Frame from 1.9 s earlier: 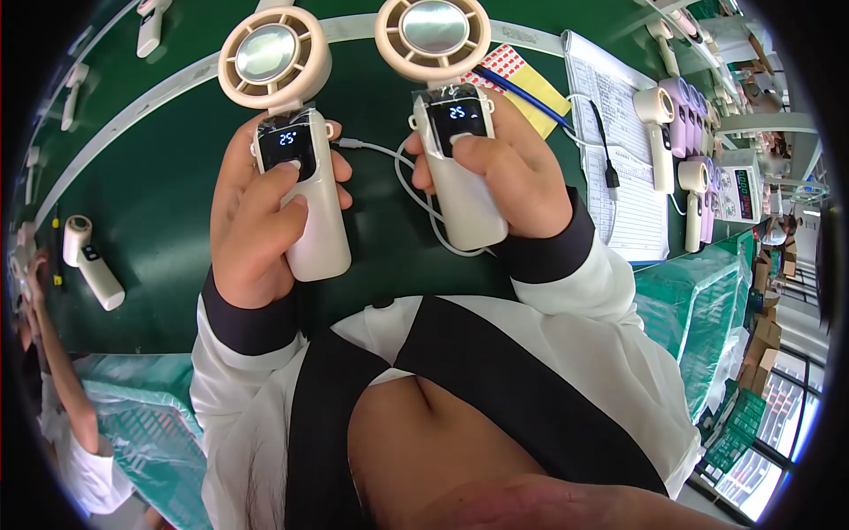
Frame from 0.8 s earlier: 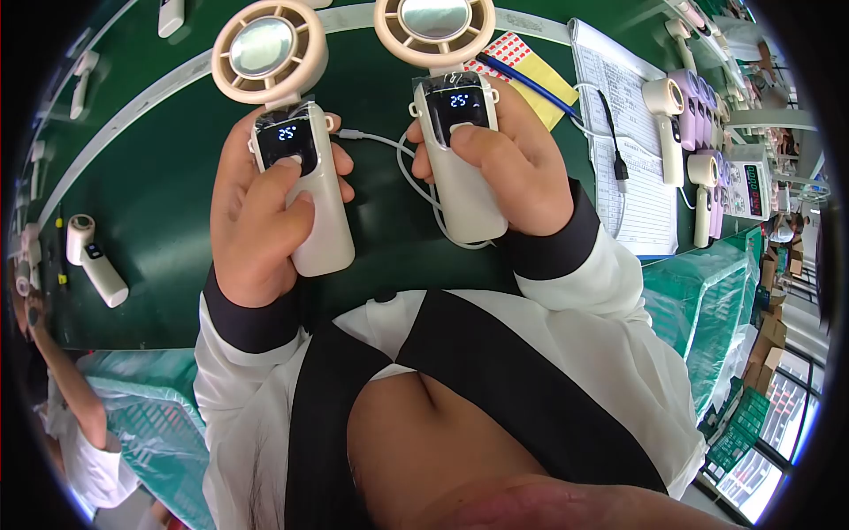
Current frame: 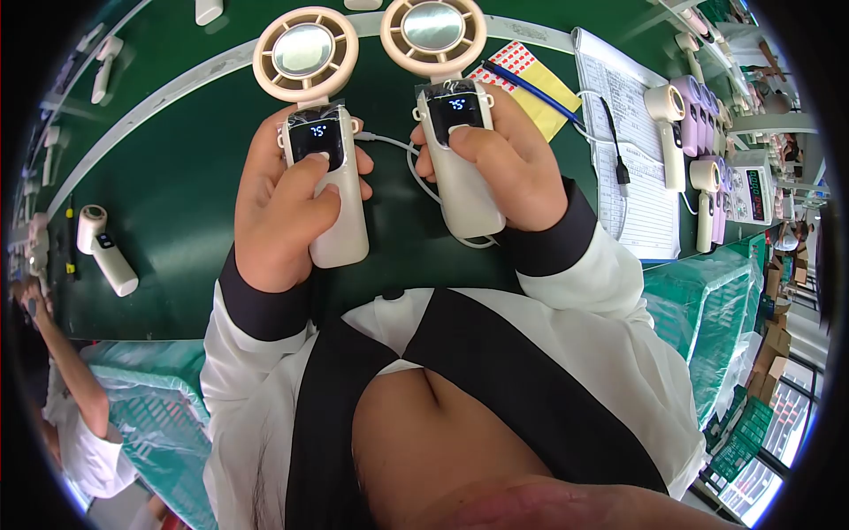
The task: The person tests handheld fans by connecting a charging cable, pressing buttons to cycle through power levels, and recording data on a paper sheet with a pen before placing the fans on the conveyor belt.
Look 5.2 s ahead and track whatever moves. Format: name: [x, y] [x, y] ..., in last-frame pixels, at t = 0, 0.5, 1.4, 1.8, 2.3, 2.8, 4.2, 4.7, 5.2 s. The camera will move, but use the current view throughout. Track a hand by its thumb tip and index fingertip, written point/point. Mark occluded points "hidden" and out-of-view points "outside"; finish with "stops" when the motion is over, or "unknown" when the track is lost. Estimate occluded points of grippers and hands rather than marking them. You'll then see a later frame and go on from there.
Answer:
cream handheld fan with display: [318, 139] [205, 146] [233, 159] [271, 226] stops
cream handheld fan with display: [455, 117] [332, 103] [305, 131] stops
cream handheld fan with display: [105, 69] [105, 69] [105, 69] [105, 69] [105, 69] [130, 31] [163, 75] [172, 95] [185, 109]
left hand: [321, 188]/[321, 104] [244, 158]/[240, 110] [249, 161]/[248, 145] [202, 129]/[198, 121] [163, 95]/[161, 97] [145, 34]/[128, 51] [232, 140]/[210, 49] [244, 161]/[219, 52] [252, 161]/[227, 56]
right hand: [457, 139]/[436, 109] [341, 113]/[337, 104] [325, 98]/[347, 112] [348, 95]/[355, 100] [341, 99]/[345, 101] [347, 113]/[342, 113] [326, 102]/[329, 103] [328, 102]/[330, 103] [332, 88]/[332, 91]

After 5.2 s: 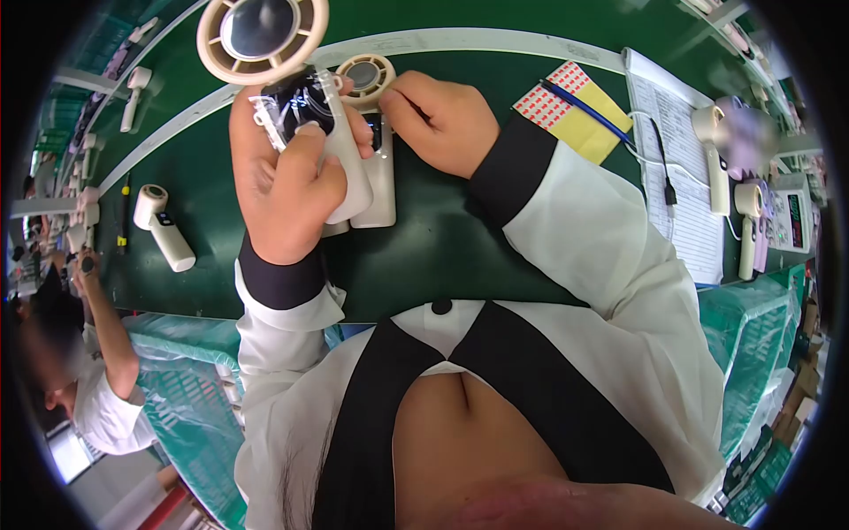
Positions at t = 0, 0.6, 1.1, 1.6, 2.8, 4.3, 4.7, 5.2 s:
cream handheld fan with display: [300, 109] [252, 108] hidden hidden [266, 125] [322, 117] [317, 123] [315, 127]
left hand: [321, 159]/[299, 63] [304, 144]/[290, 68] [289, 134]/[268, 55] [311, 114]/[290, 38] [351, 149]/[346, 53] [384, 142]/[364, 57] [372, 159]/[369, 55] [368, 153]/[368, 61]
right hand: [395, 99]/[395, 101] [549, 78]/[534, 29] unknown

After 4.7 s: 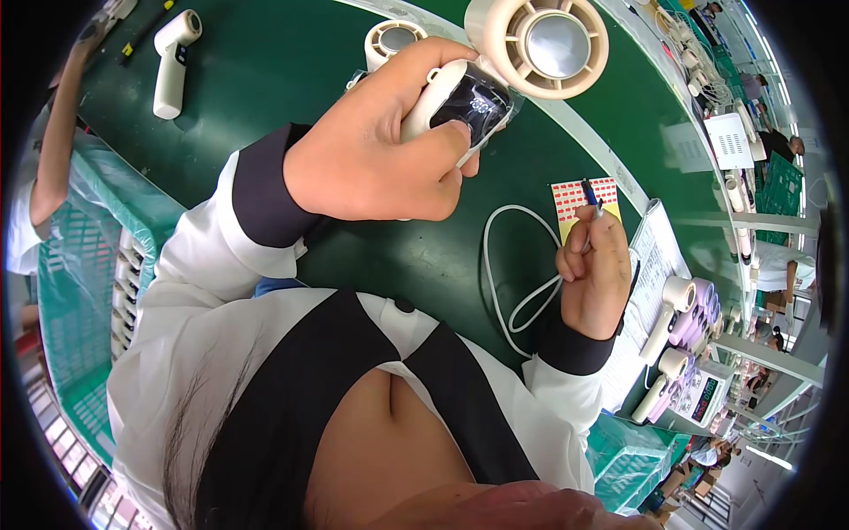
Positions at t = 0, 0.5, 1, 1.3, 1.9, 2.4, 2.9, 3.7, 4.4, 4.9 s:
cream handheld fan with display: [474, 103] [470, 104] [327, 26] [338, 18] hidden [525, 309] [534, 271] [476, 206] [488, 231] [492, 240]
white charging cable: [512, 274] [514, 275] [514, 276] [514, 275] [523, 285] [518, 340] [523, 312] [493, 305] [485, 305] [488, 312]
left hand: [418, 151]/[490, 68] [420, 143]/[482, 71] [343, 20]/outside [330, 66]/outside [95, 407]/[59, 175] [499, 306]/[542, 248] [471, 289]/[499, 241] [457, 239]/[488, 191] [467, 252]/[474, 223] [468, 258]/[473, 232]
right hand: [596, 223]/[580, 209] [592, 227]/[587, 214] [587, 225]/[584, 217] [586, 224]/[583, 217] [566, 230]/[562, 224] [629, 278]/[609, 214] [640, 253]/[611, 208] [519, 257]/[505, 246] [490, 258]/[492, 255] [490, 263]/[486, 259]

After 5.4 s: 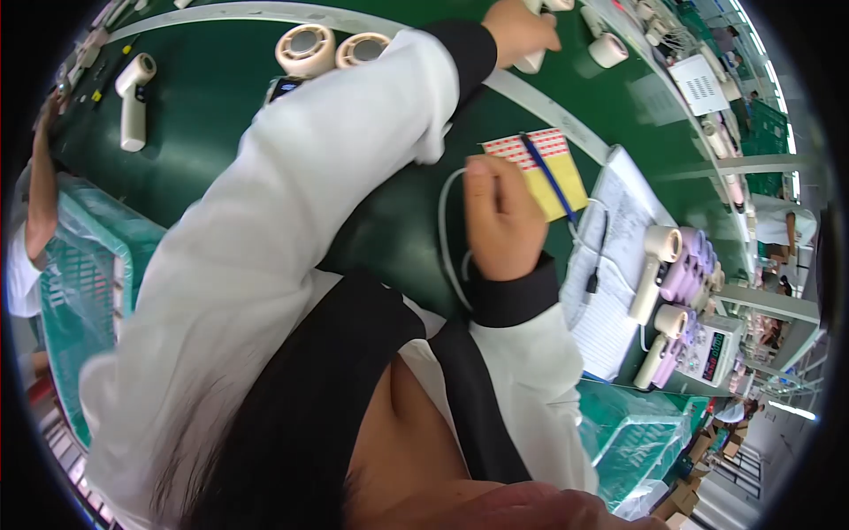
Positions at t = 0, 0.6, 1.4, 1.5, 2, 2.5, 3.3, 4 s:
cream handheld fan with display: [288, 85] [288, 85] [66, 154] [41, 219] [92, 176] [402, 234] [413, 240] [379, 205]
cream handheld fan with display: [537, 24] [636, 109] stops
white charging cable: [448, 238] [452, 235] [453, 237] [452, 235] [454, 240] [440, 279] [446, 289] [419, 279]
left hand: [548, 32]/[542, 37] [417, 85]/[418, 60] [83, 172]/[76, 111] [47, 217]/[46, 137] [83, 239]/[126, 116] [390, 245]/[410, 219] [398, 276]/[410, 238] [366, 232]/[397, 191]
right hand: [474, 174]/[478, 168] [483, 171]/[484, 165] [479, 178]/[480, 173] [480, 176]/[481, 172] [487, 178]/[482, 153] [498, 186]/[477, 142] [503, 178]/[481, 161] [424, 234]/[414, 228]

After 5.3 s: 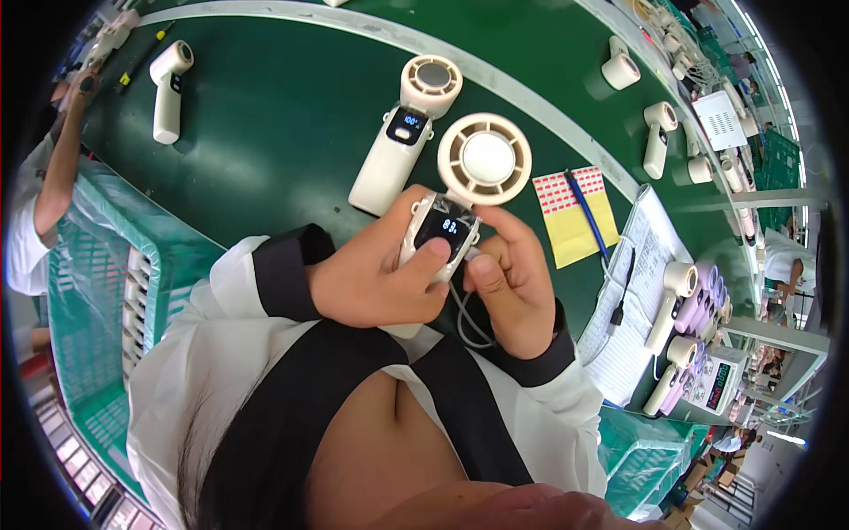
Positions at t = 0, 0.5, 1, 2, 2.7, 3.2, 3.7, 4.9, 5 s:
cream handheld fan with display: [444, 228] [495, 207] [578, 41] [663, 102] stops
cream handheld fan with display: [405, 132] [405, 132] [405, 132] [340, 116] [94, 241] [484, 267] [524, 261] [472, 226] [470, 226]
white charging cable: [467, 315] [492, 323] [498, 291] [501, 279] [506, 281] [507, 313] [514, 328] [486, 310] [486, 310]
left hand: [442, 263]/[454, 215] [488, 232]/[494, 207] [579, 65]/[564, 55] [375, 164]/[387, 98] [121, 319]/[207, 104] [489, 279]/[506, 237] [475, 287]/[485, 245] [460, 242]/[461, 227] [459, 245]/[462, 226]
right hand: [476, 259]/[472, 220] [509, 245]/[496, 249] [523, 219]/[524, 215] [539, 220]/[536, 219] [535, 222]/[530, 213] [596, 234]/[560, 188] [616, 215]/[574, 191] [483, 260]/[483, 270] [480, 260]/[480, 269]

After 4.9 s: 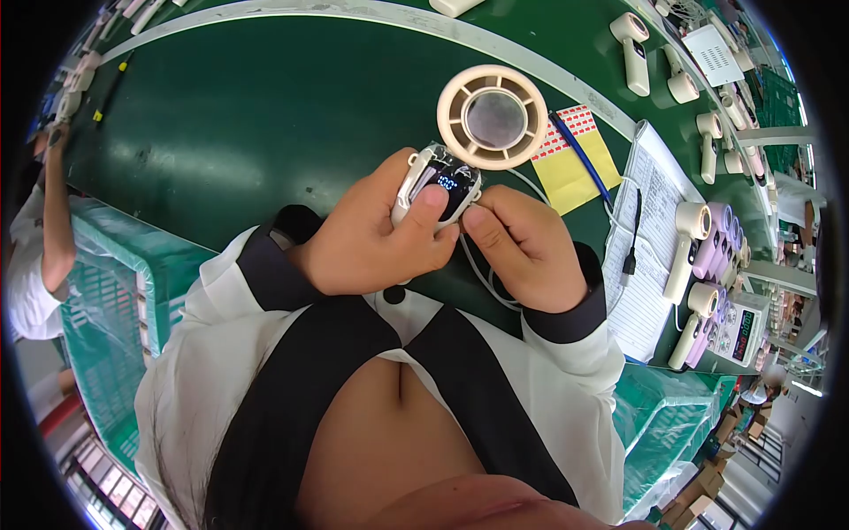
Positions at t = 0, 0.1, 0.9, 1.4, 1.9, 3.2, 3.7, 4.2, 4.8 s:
cream handheld fan with display: [444, 183] [442, 183] [583, 52] [606, 8] [713, 61] stops
white charging cable: [480, 272] [480, 272] [477, 250] [539, 225] stops
left hand: [440, 203]/[441, 187] [439, 206]/[441, 185] [585, 82]/[563, 72] [611, 28]/[606, 20] [420, 21]/[421, 26] unknown
right hand: [469, 218]/[472, 229] [466, 218]/[469, 229] [469, 201]/[471, 194] [455, 207]/[456, 182] unknown

